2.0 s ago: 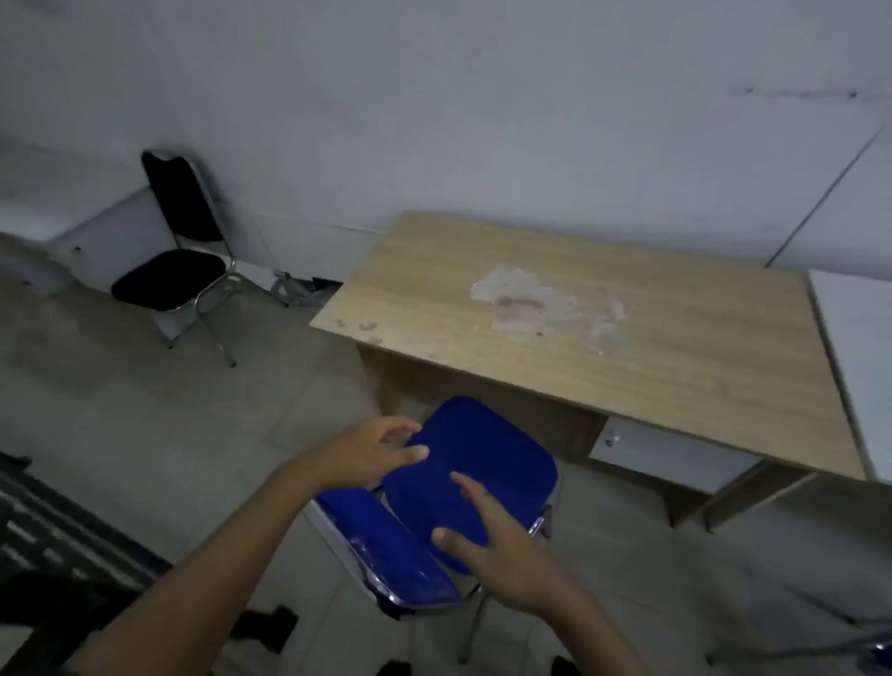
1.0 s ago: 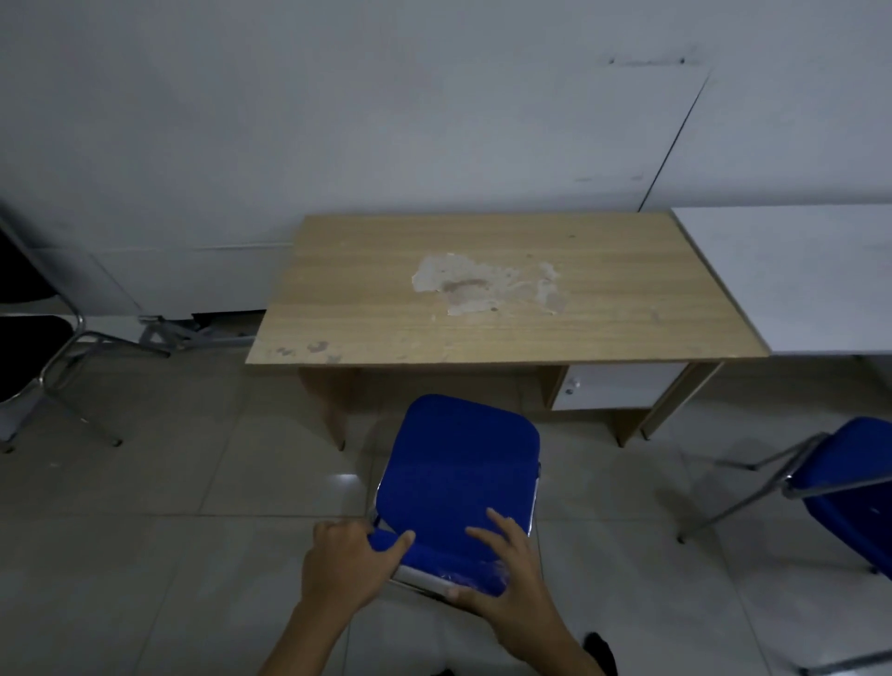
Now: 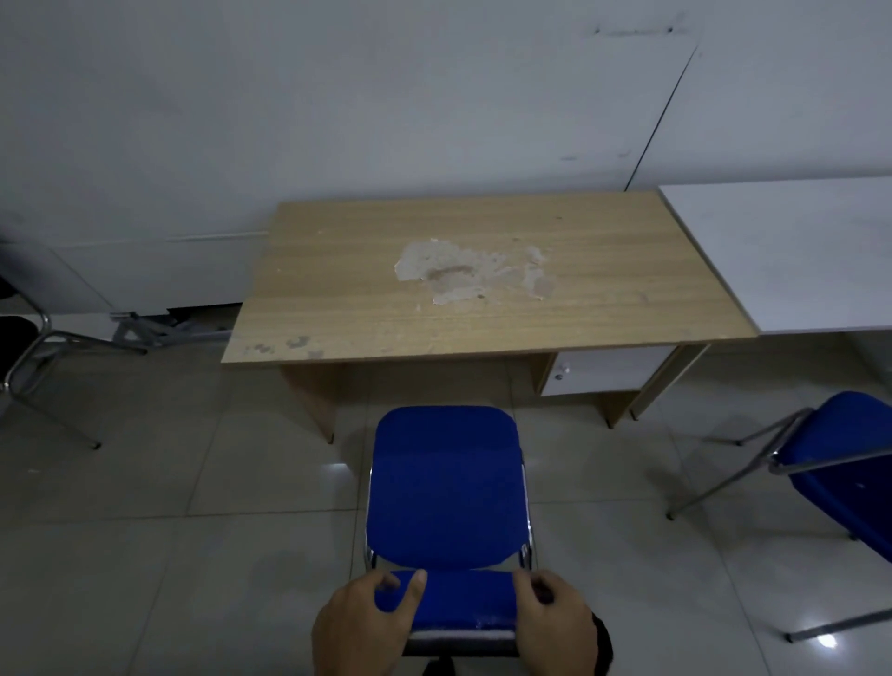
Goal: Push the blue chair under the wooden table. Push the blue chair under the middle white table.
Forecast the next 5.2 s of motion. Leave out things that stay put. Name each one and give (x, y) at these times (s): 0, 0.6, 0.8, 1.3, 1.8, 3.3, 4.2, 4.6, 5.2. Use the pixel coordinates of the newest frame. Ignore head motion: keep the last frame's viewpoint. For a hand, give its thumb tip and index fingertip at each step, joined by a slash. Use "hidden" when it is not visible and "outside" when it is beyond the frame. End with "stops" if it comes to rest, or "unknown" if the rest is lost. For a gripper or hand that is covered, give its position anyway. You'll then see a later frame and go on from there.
blue chair with chrome frame: (449, 523) (444, 472) (444, 449) (443, 408) (444, 387) (477, 389) stops
blue chair with chrome frame: (845, 463) (845, 463) (845, 463) (845, 463) (845, 463) (845, 463) outside outside outside
left hand: (426, 565)/(402, 591) (423, 497)/(402, 527) (423, 464)/(401, 495) (424, 384)/(406, 415) (418, 337)/(404, 361) (758, 395)/(748, 392) outside outside outside
right hand: (517, 565)/(512, 587) (505, 500)/(501, 514) (500, 469)/(497, 483) (490, 386)/(492, 405) (480, 337)/(483, 354) (816, 378)/(809, 368) outside outside outside

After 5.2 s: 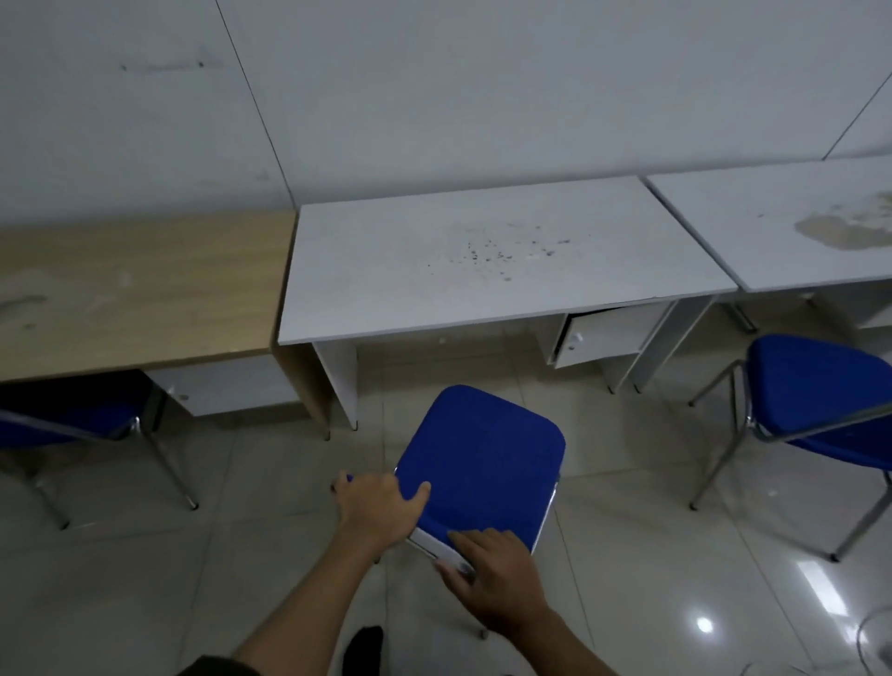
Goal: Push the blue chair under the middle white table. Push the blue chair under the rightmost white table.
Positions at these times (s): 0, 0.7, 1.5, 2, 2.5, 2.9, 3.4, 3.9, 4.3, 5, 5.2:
blue chair with chrome frame: (471, 481) (487, 485) (476, 403) (464, 332) (469, 306) (474, 311) (424, 383) stops
blue chair with chrome frame: (825, 404) (825, 404) (825, 404) (825, 404) (825, 404) (825, 404) (825, 404) (825, 404) outside outside outside
left hand: (429, 483)/(395, 519) (504, 533)/(460, 555) (480, 431)/(447, 455) (458, 336)/(433, 360) (450, 293)/(431, 312) (442, 305)/(424, 325) (585, 321)/(575, 322) outside/(891, 391) outside outside outside
right hand: (435, 560)/(448, 546) (548, 530)/(546, 541) (525, 435)/(522, 447) (501, 343)/(499, 355) (493, 296)/(493, 308) (498, 292)/(505, 296) (682, 382)/(680, 376) outside outside outside outside

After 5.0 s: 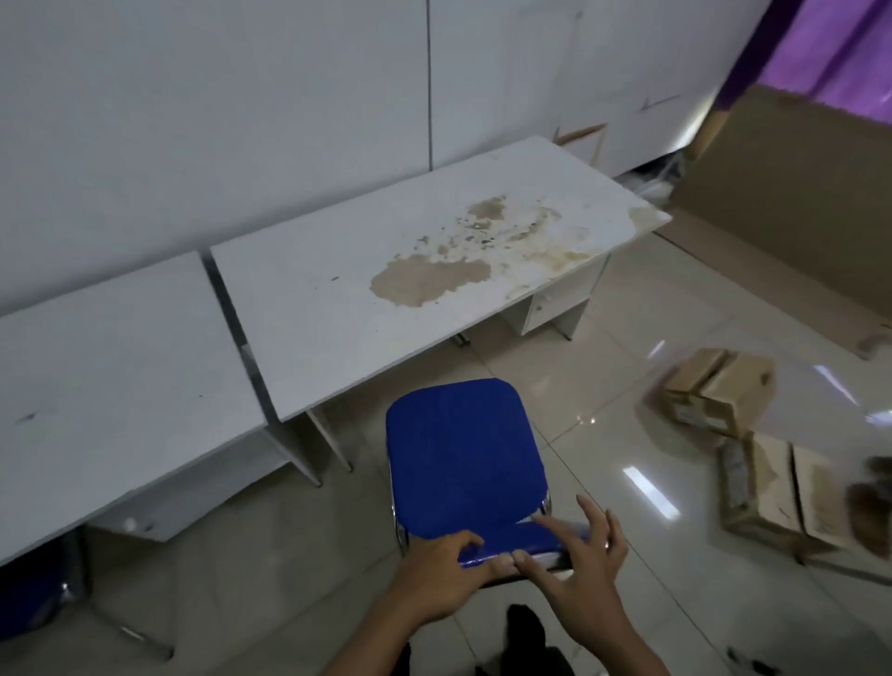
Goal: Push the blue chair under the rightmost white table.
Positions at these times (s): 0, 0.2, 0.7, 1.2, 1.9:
blue chair with chrome frame: (468, 481) (472, 468) (468, 438) (440, 401) (447, 379)
left hand: (514, 550)/(487, 541) (521, 517)/(494, 520) (539, 454)/(507, 476) (488, 374)/(468, 404) (443, 321)/(422, 336)
right hand: (512, 562)/(529, 520) (525, 539)/(535, 501) (547, 472)/(545, 440) (495, 387)/(497, 367) (455, 327)/(461, 316)

